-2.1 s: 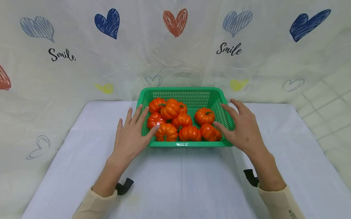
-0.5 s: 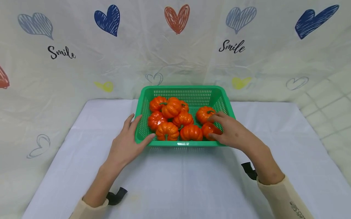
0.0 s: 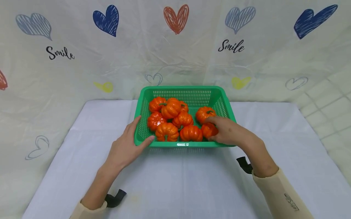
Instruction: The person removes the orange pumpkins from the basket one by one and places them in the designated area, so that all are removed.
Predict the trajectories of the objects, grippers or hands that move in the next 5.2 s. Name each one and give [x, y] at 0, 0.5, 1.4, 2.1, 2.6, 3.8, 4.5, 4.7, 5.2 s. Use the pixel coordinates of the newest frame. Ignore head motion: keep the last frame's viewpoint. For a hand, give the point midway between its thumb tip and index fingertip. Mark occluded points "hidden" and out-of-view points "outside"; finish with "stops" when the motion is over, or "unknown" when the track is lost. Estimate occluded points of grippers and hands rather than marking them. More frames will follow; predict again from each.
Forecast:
small orange pumpkin: [210, 130] [210, 131] [214, 118] [221, 109] [227, 105] [240, 102] [247, 102] stops
right hand: [210, 131] [211, 130] [215, 119] [222, 107] [232, 105] [245, 100] [254, 100] [256, 100] [256, 102]

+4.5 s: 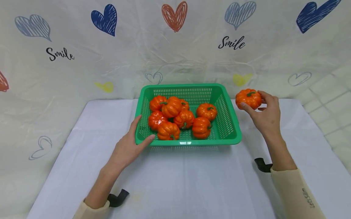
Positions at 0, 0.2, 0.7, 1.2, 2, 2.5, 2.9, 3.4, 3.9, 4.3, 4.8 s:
small orange pumpkin: [248, 100] [249, 99] [248, 101] [248, 102] [246, 105] [245, 106] [242, 106] stops
right hand: [255, 97] [257, 97] [258, 99] [258, 101] [256, 102] [255, 103] [253, 104] [259, 100] [264, 93] [253, 91] [236, 94]

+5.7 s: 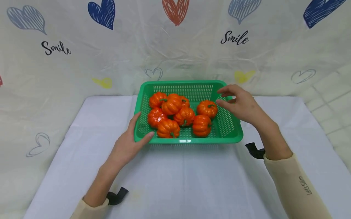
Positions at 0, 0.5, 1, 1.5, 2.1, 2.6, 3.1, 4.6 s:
small orange pumpkin: [207, 109] [207, 109] [207, 109] [207, 109] [206, 110] [205, 110] [204, 105] [229, 90]
right hand: [222, 98] [218, 102] [215, 105] [215, 107] [215, 108] [215, 107] [216, 100] [247, 83]

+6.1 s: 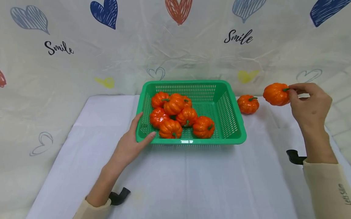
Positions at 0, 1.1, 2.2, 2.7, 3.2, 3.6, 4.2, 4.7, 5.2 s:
small orange pumpkin: [276, 94] [275, 102] [269, 106] stops
right hand: [299, 87] [295, 95] [288, 100] [292, 94] [289, 88] [280, 88] [265, 91] [255, 94] [246, 99]

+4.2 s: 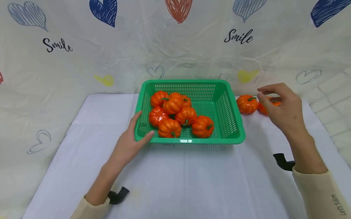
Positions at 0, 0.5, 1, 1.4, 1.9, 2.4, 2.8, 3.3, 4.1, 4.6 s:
small orange pumpkin: [202, 127] [202, 127] [202, 127] [202, 127] [202, 127] [202, 127] [202, 127] [202, 127] [207, 120] [208, 115]
right hand: [264, 91] [255, 94] [246, 100] [235, 107] [225, 113] [219, 119] [215, 123] [213, 126] [216, 114] [221, 108]

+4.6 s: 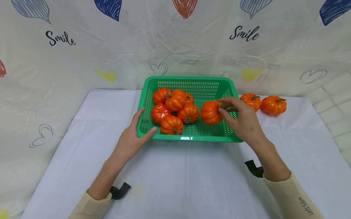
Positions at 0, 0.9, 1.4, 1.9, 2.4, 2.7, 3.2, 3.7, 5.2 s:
small orange pumpkin: [212, 113] [231, 101] [247, 100] [258, 104] [260, 111] [259, 116] [256, 119] stops
right hand: [224, 106] [249, 94] [266, 92] [278, 96] [276, 103] [274, 107] [269, 111] [267, 111] [261, 113]

